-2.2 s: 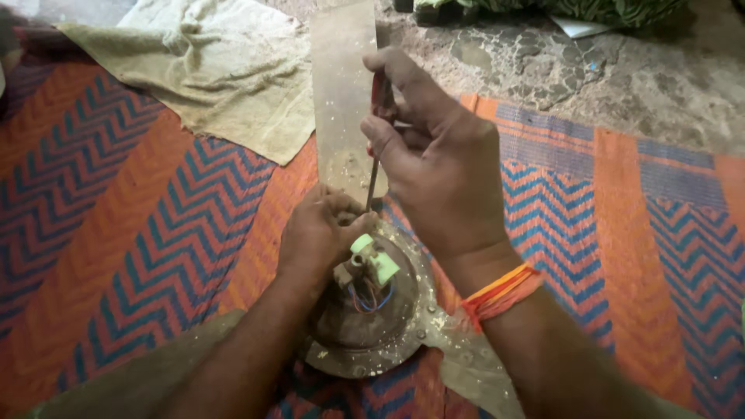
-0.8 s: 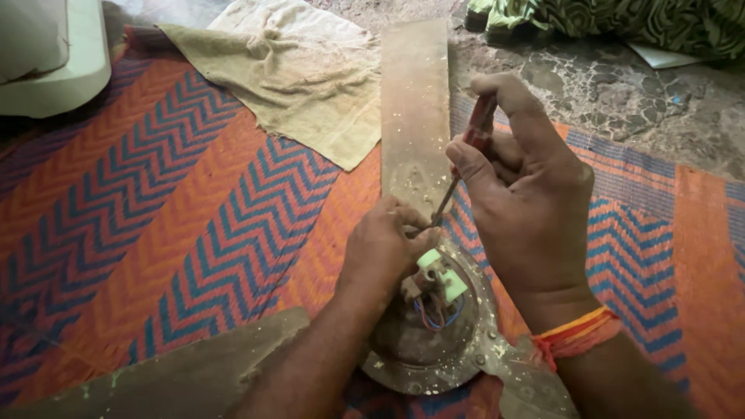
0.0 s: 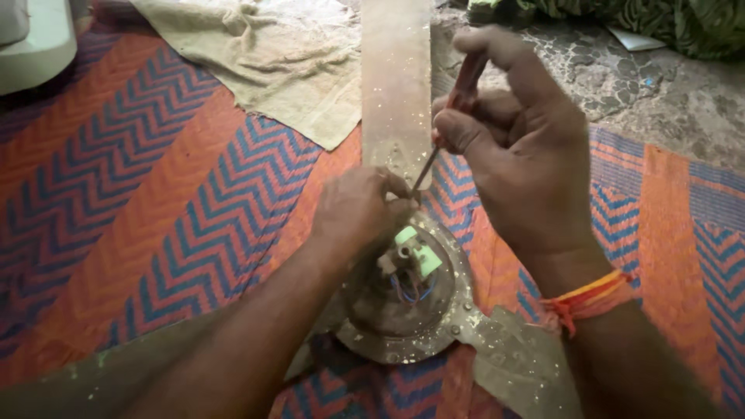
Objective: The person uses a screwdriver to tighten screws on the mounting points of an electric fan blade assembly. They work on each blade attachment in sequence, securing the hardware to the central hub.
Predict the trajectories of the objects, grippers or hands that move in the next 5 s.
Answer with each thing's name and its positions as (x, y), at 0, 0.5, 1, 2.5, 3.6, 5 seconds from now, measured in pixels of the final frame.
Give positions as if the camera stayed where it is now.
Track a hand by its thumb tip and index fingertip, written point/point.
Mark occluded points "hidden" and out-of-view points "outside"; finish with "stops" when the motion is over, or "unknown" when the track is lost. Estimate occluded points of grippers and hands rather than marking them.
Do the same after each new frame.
red-handled screwdriver: (452, 116) (318, 206) (314, 238) (306, 234) (307, 230) (308, 237)
left hand: (411, 208)/(404, 201) (336, 283)/(333, 279) (324, 283)/(332, 278) (334, 281)/(331, 284) (322, 277)/(329, 278) (341, 287)/(333, 281)
right hand: (438, 116)/(465, 41) (312, 224)/(303, 134) (306, 264)/(286, 161) (312, 251)/(281, 158) (310, 248)/(284, 166) (298, 254)/(270, 176)

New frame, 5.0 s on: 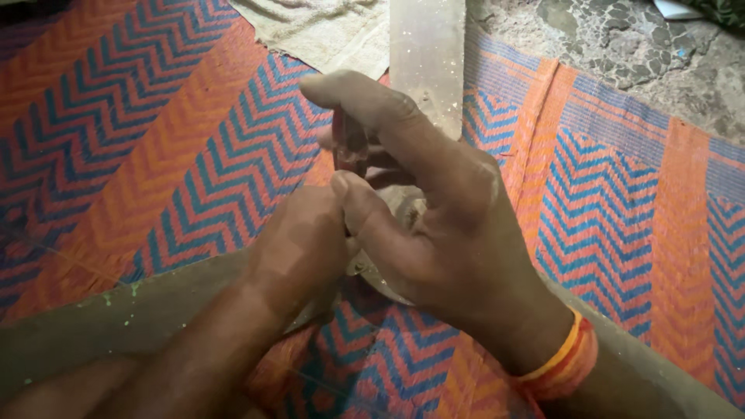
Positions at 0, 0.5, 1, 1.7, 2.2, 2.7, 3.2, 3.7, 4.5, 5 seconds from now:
red-handled screwdriver: (350, 158) (360, 150) (357, 161) (359, 143) (365, 151) (360, 157) (351, 157) (351, 170) (349, 167) (340, 161)
left hand: (359, 230)/(351, 223) (346, 224)/(348, 226) (359, 230)/(362, 205) (359, 237)/(346, 228) (356, 239)/(342, 236) (351, 235)/(341, 236) (349, 239)/(340, 236) (348, 236)/(344, 232) (346, 237)/(339, 225) (353, 230)/(349, 231)
right hand: (334, 178)/(316, 77) (329, 169)/(333, 82) (326, 186)/(323, 91) (352, 164)/(336, 45) (338, 174)/(334, 79) (359, 169)/(339, 93) (356, 183)/(324, 100) (347, 190)/(342, 144) (366, 174)/(331, 104) (345, 181)/(320, 93)

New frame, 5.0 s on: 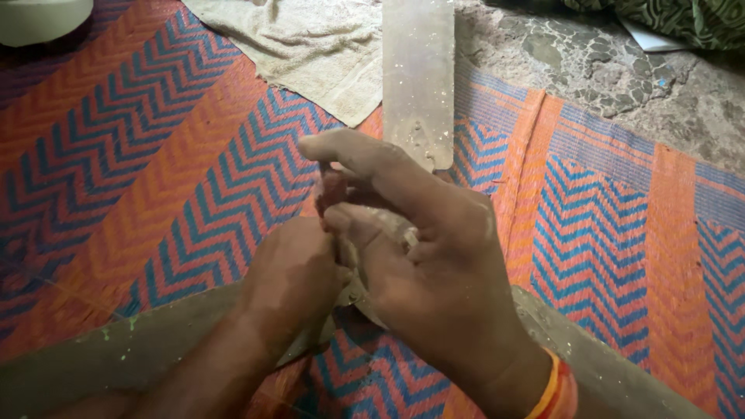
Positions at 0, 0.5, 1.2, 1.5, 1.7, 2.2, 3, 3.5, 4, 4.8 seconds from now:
red-handled screwdriver: (331, 200) (332, 208) (337, 211) (315, 221) (325, 215) (342, 200) (371, 212) (369, 234) (369, 218) (355, 227)
left hand: (349, 257)/(346, 257) (341, 265)/(336, 257) (356, 274)/(344, 255) (350, 264)/(349, 245) (352, 257)/(359, 228) (341, 269)/(336, 261) (356, 289)/(351, 281) (368, 293)/(369, 286) (373, 303)/(374, 280) (365, 287)/(366, 274)
right hand: (336, 218)/(311, 139) (334, 222)/(312, 182) (331, 221)/(331, 190) (343, 236)/(305, 189) (345, 230)/(311, 189) (343, 216)/(328, 180) (347, 243)/(354, 207) (343, 260)/(351, 231) (346, 241)/(349, 204) (340, 251)/(339, 202)

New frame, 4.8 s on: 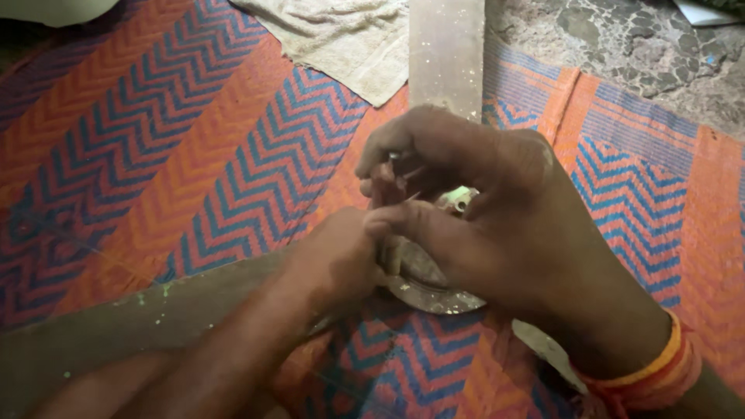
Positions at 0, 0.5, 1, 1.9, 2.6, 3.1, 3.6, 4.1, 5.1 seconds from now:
red-handled screwdriver: (388, 196) (391, 196) (376, 199) (383, 177) (389, 178) (430, 181) (533, 210) (619, 218) (626, 238)
left hand: (387, 267)/(388, 255) (391, 273)/(399, 264) (383, 264)/(381, 257) (391, 271)/(397, 237) (399, 280)/(398, 258) (393, 262)/(384, 252) (439, 285)/(446, 273) (521, 309)/(521, 273) (523, 291)/(513, 278)
right hand: (371, 220)/(373, 169) (363, 228)/(376, 165) (389, 224)/(344, 173) (378, 205)/(366, 152) (372, 200)/(361, 158) (409, 202)/(401, 160) (508, 234)/(491, 194) (601, 240)/(593, 186) (604, 252)/(610, 215)

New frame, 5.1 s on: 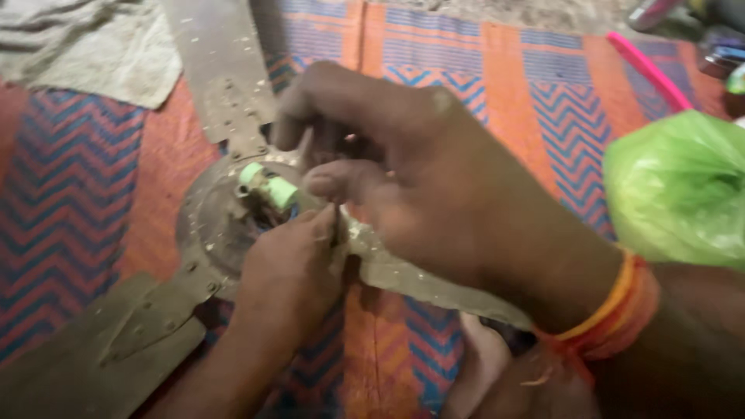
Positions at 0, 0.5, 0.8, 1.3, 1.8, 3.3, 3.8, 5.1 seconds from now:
red-handled screwdriver: (326, 157) (343, 177) (351, 158) (352, 153) (334, 150) (315, 152) (316, 159) (312, 115)
left hand: (349, 238)/(339, 229) (352, 241)/(328, 243) (352, 244)/(338, 231) (349, 241)/(334, 234) (345, 235)/(334, 232) (339, 238)/(335, 229) (346, 238)/(326, 239) (328, 213)/(327, 199)
right hand: (318, 179)/(293, 140) (346, 194)/(291, 144) (329, 182)/(327, 137) (338, 183)/(326, 126) (339, 162)/(331, 133) (290, 173)/(279, 142) (283, 185)/(293, 162) (282, 151)/(269, 58)

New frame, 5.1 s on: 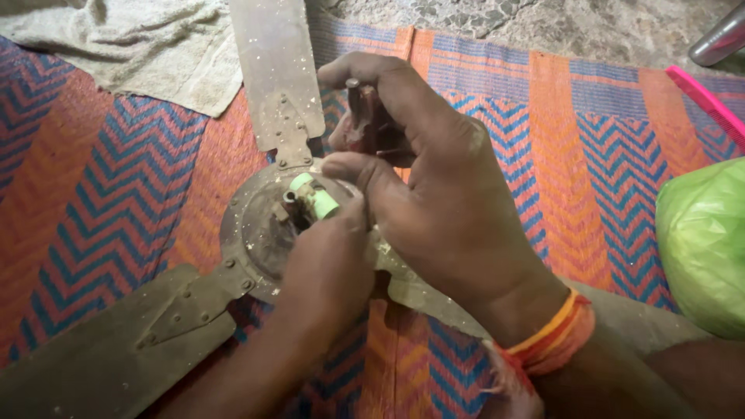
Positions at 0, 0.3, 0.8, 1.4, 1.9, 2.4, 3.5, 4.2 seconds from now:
red-handled screwdriver: (363, 137) (372, 133) (377, 134) (383, 132) (387, 128) (379, 128) (366, 130) (371, 132)
left hand: (362, 231)/(363, 216) (375, 222)/(373, 209) (377, 225)/(374, 216) (376, 228)/(373, 219) (374, 225)/(377, 213) (376, 227)/(371, 212) (386, 229)/(372, 218) (380, 227)/(373, 215)
right hand: (331, 168)/(331, 84) (340, 158)/(344, 94) (340, 157)/(341, 50) (341, 152)/(356, 51) (347, 137)/(353, 58) (347, 142)/(341, 58) (348, 155)/(335, 77) (363, 146)/(341, 68)

